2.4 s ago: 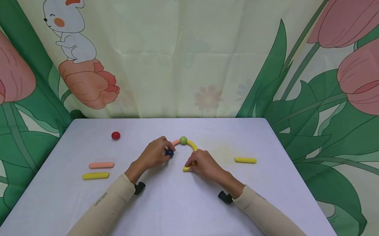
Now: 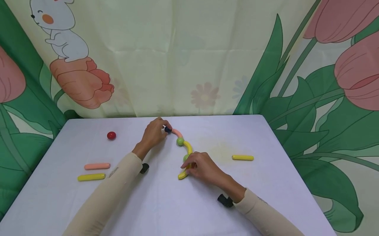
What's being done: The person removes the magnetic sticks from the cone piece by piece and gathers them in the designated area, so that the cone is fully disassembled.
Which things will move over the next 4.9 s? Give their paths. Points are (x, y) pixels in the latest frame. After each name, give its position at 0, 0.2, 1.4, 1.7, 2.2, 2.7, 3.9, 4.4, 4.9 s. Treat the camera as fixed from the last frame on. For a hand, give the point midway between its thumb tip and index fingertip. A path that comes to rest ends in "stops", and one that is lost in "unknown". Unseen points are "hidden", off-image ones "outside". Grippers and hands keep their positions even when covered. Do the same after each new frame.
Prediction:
curved yellow stick: (185, 173) (185, 173) (193, 171) (194, 169) (194, 169) (203, 169) (221, 160) stops
left hand: (170, 132) (173, 136) (193, 158) (194, 156) (194, 156) (194, 156) (192, 158) (191, 160) (187, 163)
right hand: (186, 171) (187, 168) (194, 171) (198, 166) (196, 164) (204, 164) (222, 155) (211, 151) (193, 152)

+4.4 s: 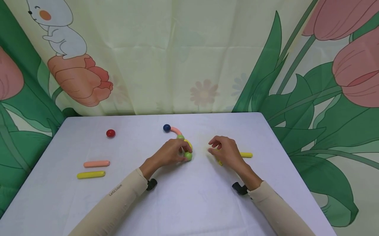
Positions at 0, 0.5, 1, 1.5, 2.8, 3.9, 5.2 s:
curved yellow stick: (189, 144) (187, 148) stops
green ball: (188, 156) (183, 158) (182, 159) (181, 161) (133, 143) (98, 135) (98, 136)
left hand: (190, 157) (186, 160) (186, 160) (183, 162) (134, 144) (98, 134) (99, 137)
right hand: (211, 148) (192, 149) (186, 150) stops

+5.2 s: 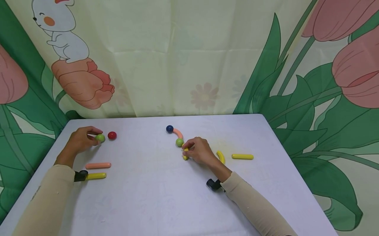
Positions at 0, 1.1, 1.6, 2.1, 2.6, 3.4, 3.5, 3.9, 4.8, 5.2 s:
curved yellow stick: (186, 152) (186, 152) (186, 152) (186, 151) (185, 151) (202, 155) (205, 155) (212, 157) stops
left hand: (101, 138) (109, 127) (160, 136) (181, 142) (182, 143) (182, 143) (182, 143) (182, 143) (180, 144) (180, 145)
right hand: (184, 152) (184, 152) (184, 151) (186, 148) (186, 148) (201, 151) (205, 151) (212, 153) (212, 156) (208, 151)

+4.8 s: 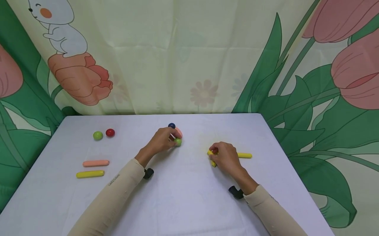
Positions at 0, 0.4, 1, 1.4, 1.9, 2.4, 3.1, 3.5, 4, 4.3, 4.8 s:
curved pink stick: (179, 132) (180, 133) (179, 139) stops
green ball: (178, 142) (177, 142) (171, 146) (172, 147) (172, 147) (169, 149) (135, 139) (115, 140) (100, 144) stops
left hand: (180, 142) (179, 143) (175, 146) (175, 147) (176, 148) (172, 151) (137, 140) (116, 141) (100, 144) stops
right hand: (211, 154) (208, 150) (189, 143) (180, 138) stops

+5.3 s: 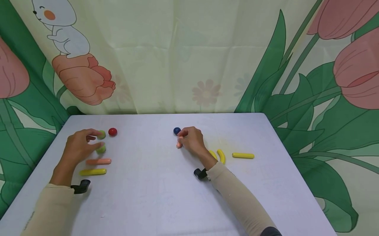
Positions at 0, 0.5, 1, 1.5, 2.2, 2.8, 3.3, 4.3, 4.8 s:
blue ball: (177, 131) (176, 132) (173, 138) (173, 138) (174, 138) (173, 138) (173, 138) (135, 137) (110, 137)
curved pink stick: (180, 140) (181, 142) (181, 145) (181, 146) (195, 152) (206, 158) stops
left hand: (104, 140) (145, 134) (173, 138) (176, 138) (177, 138) (177, 138) (176, 139) (136, 136) (112, 138)
right hand: (180, 138) (180, 139) (179, 141) (179, 142) (192, 146) (204, 152) (203, 155) stops

